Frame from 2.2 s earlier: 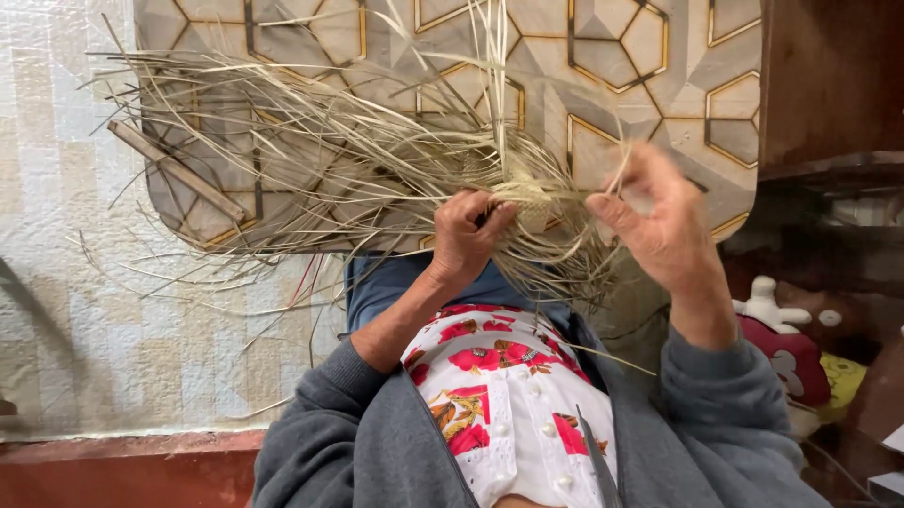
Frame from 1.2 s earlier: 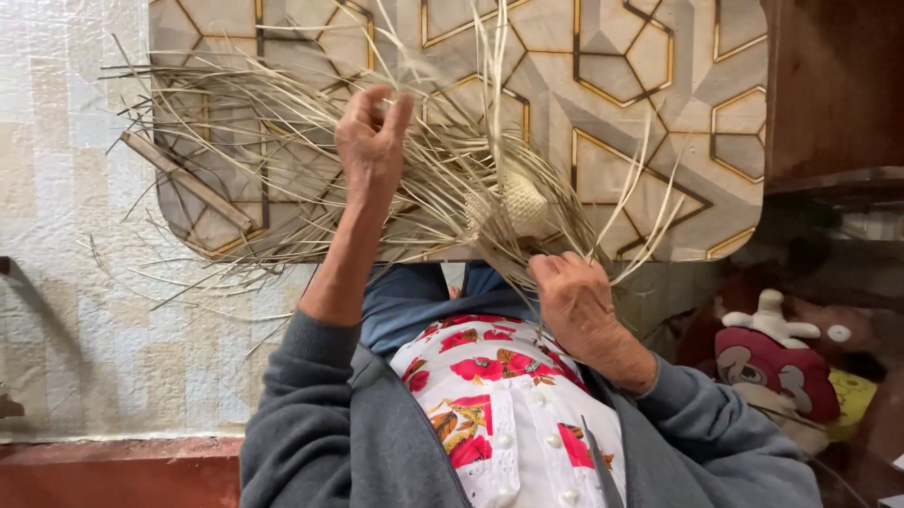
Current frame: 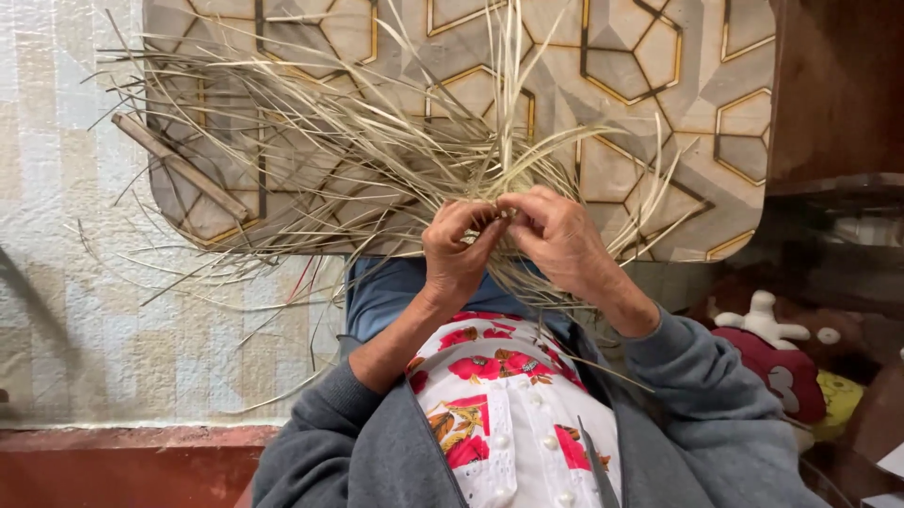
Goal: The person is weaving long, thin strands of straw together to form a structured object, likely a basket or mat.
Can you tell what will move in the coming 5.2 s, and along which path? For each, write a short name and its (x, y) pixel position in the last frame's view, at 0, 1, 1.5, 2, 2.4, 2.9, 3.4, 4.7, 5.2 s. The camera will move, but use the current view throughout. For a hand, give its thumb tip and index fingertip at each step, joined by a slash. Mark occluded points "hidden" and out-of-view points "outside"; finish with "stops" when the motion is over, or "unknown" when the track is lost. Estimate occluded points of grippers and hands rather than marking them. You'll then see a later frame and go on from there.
left hand: (507, 215)/(498, 215) (467, 204)/(470, 227) (470, 228)/(459, 233) (471, 228)/(458, 235) (473, 237)/(469, 239) (497, 232)/(495, 234) (498, 218)/(497, 211) (503, 227)/(503, 218) (511, 224)/(514, 221)
right hand: (512, 231)/(495, 201) (514, 230)/(523, 198) (519, 214)/(530, 187) (523, 216)/(532, 190) (525, 212)/(532, 188) (488, 223)/(479, 204) (493, 212)/(495, 212) (525, 249)/(511, 240) (507, 227)/(507, 211)

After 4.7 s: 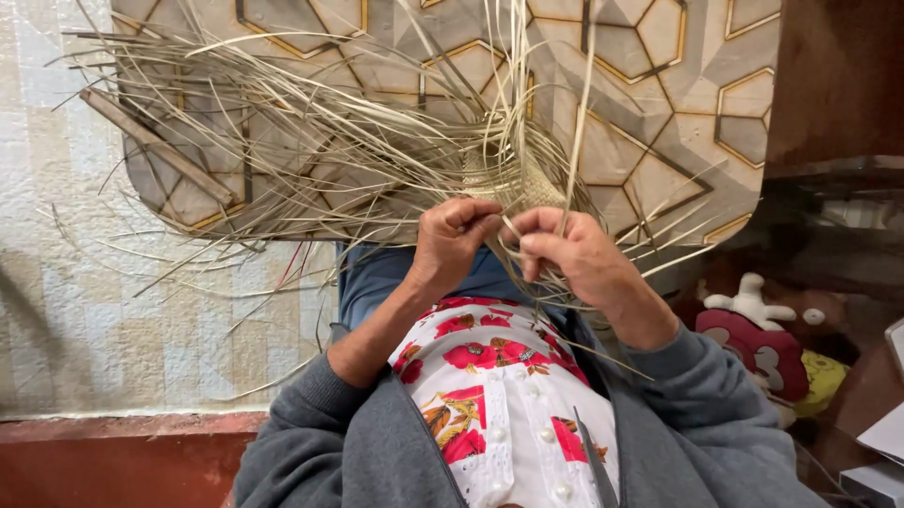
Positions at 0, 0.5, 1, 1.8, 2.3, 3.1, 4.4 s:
left hand: (500, 219)/(500, 210) (509, 217)/(512, 214) (502, 212)/(503, 217) (521, 222)/(509, 229) (506, 204)/(503, 220) (517, 214)/(512, 223) (514, 209)/(506, 220)
right hand: (524, 242)/(509, 233) (504, 220)/(504, 204) (538, 253)/(524, 245) (533, 217)/(518, 197) (516, 243)/(519, 241) (531, 257)/(529, 261) (551, 244)/(554, 243)

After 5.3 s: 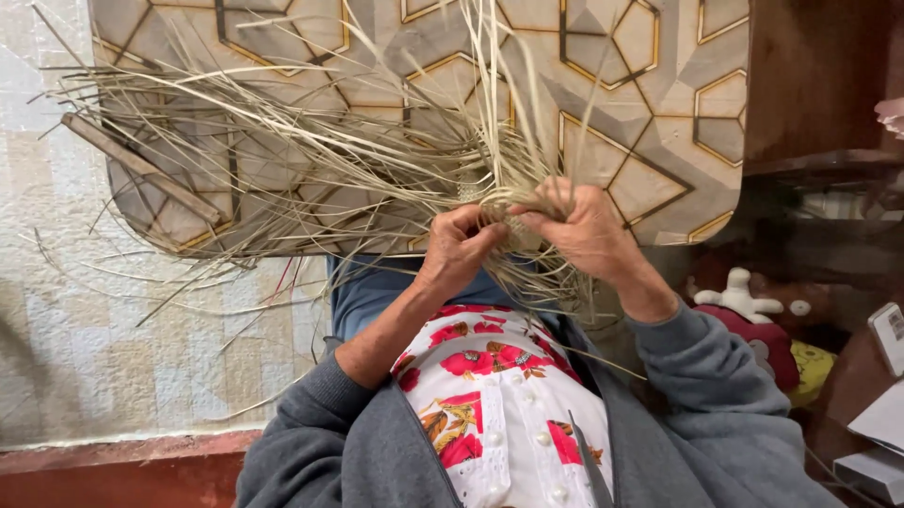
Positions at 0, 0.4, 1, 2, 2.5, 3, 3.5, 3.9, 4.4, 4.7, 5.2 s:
partly woven straw piece with long strands: (506, 200) (510, 200) (521, 207) (506, 210) (506, 208) (502, 206) (509, 211) (502, 211) (496, 213) stops
left hand: (507, 224)/(503, 241) (509, 222)/(503, 236) (521, 212)/(502, 227) (397, 129)/(329, 105) (497, 219)/(477, 249) (494, 224)/(481, 231) (494, 205)/(479, 228) (441, 199)/(448, 221) (467, 231)/(451, 229) (467, 227)/(463, 232) (467, 240)/(460, 237)
right hand: (519, 223)/(516, 213) (498, 209)/(501, 198) (587, 271)/(611, 237) (529, 290)/(540, 294) (501, 289)/(524, 286) (491, 227)/(485, 221) (391, 387)/(391, 384) (515, 244)/(520, 205) (517, 242)/(519, 211) (512, 239)/(518, 210) (506, 242)/(513, 217)

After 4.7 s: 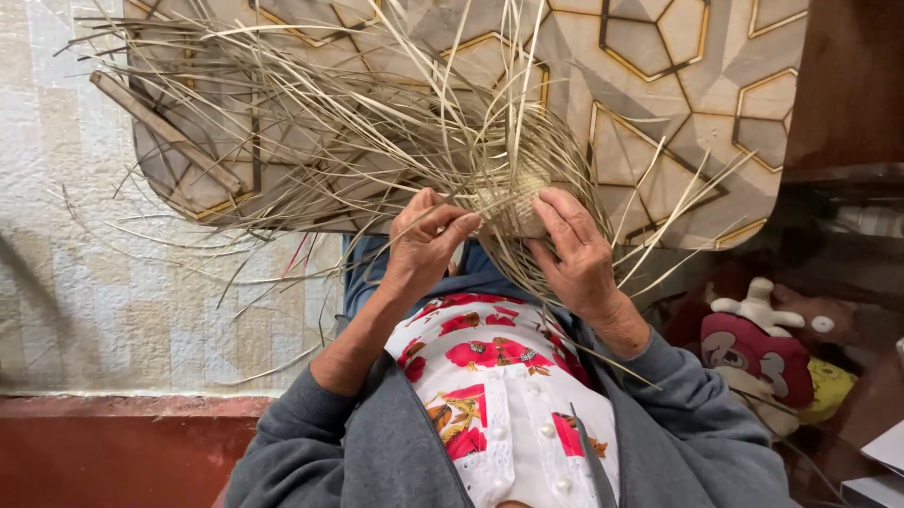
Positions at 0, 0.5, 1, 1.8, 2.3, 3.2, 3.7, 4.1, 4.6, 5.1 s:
partly woven straw piece with long strands: (510, 203) (507, 205) (508, 200) (516, 192) (519, 189) stops
left hand: (478, 216)/(474, 220) (476, 228)/(469, 226) (477, 236)/(480, 235) (492, 214)/(495, 212) (500, 221)/(498, 219) (513, 227)/(511, 229) (509, 215)/(506, 221) (508, 208)/(507, 217) (518, 222)/(503, 228) (515, 211)/(503, 233)
right hand: (523, 231)/(532, 201) (516, 233)/(526, 208) (516, 243)/(521, 214) (487, 199)/(494, 202) (496, 259)/(503, 260) (523, 220)/(513, 204) (512, 274)/(532, 280) (527, 256)/(530, 266) (546, 221)/(534, 185) (516, 255)/(518, 253)

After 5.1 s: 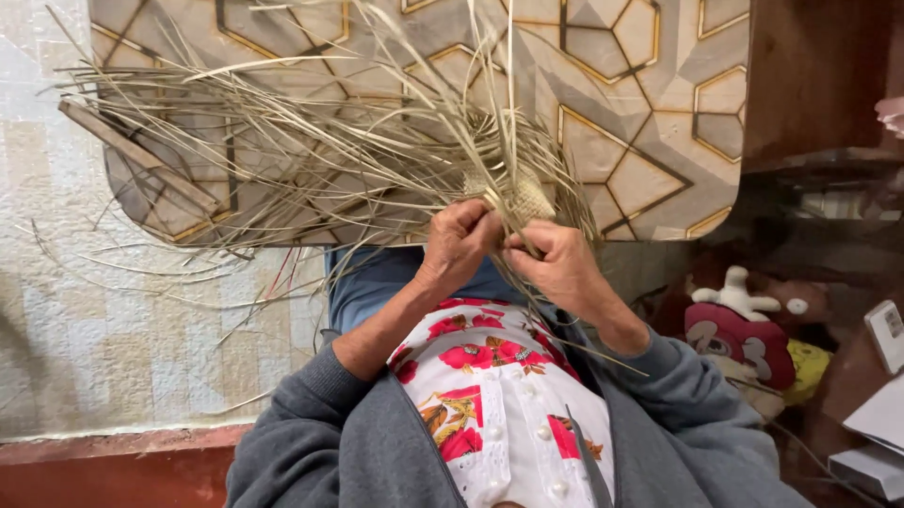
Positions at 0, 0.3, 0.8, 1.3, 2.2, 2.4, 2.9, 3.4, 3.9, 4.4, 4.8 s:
left hand: (500, 214)/(490, 236) (504, 215)/(489, 231) (520, 230)/(503, 232) (506, 222)/(503, 228) (511, 221)/(504, 230) (509, 220)/(506, 223) (509, 220)/(506, 218) (502, 221)/(501, 232) (500, 216)/(503, 218) (511, 218)/(499, 227) (502, 217)/(491, 223)
right hand: (504, 258)/(506, 255) (527, 254)/(519, 260) (526, 225)/(506, 208) (501, 239)/(515, 234) (529, 236)/(530, 224) (518, 246)/(533, 255) (531, 234)/(522, 225) (515, 215)/(509, 211) (492, 199)/(502, 201) (538, 234)/(587, 169) (500, 281)/(523, 225)

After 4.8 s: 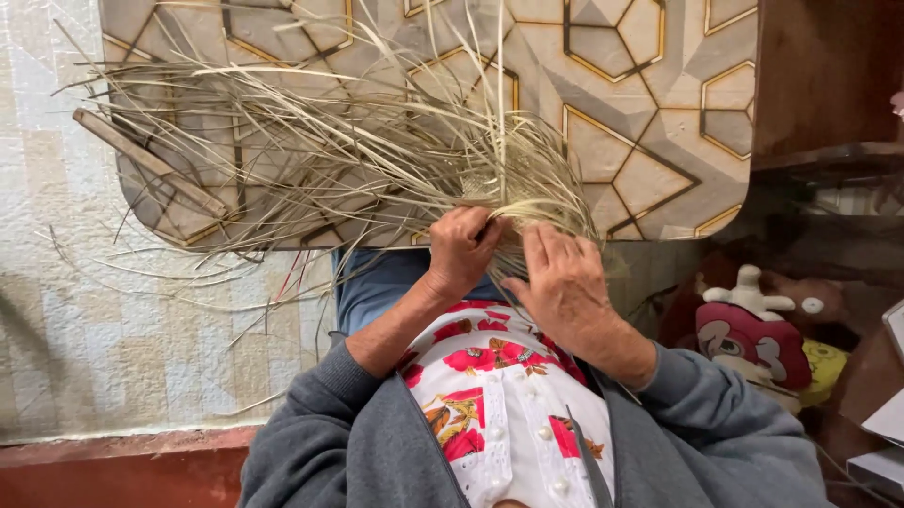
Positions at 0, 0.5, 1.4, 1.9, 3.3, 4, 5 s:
left hand: (505, 218)/(493, 225) (478, 167)/(475, 166) (508, 215)/(473, 246) (513, 213)/(502, 228) (497, 266)/(500, 263) (479, 238)/(474, 234) (487, 224)/(484, 222)
right hand: (503, 282)/(525, 226) (533, 287)/(526, 280) (523, 268)/(527, 250) (511, 236)/(501, 217) (490, 255)/(529, 233) (498, 245)/(521, 232) (480, 221)/(478, 218)

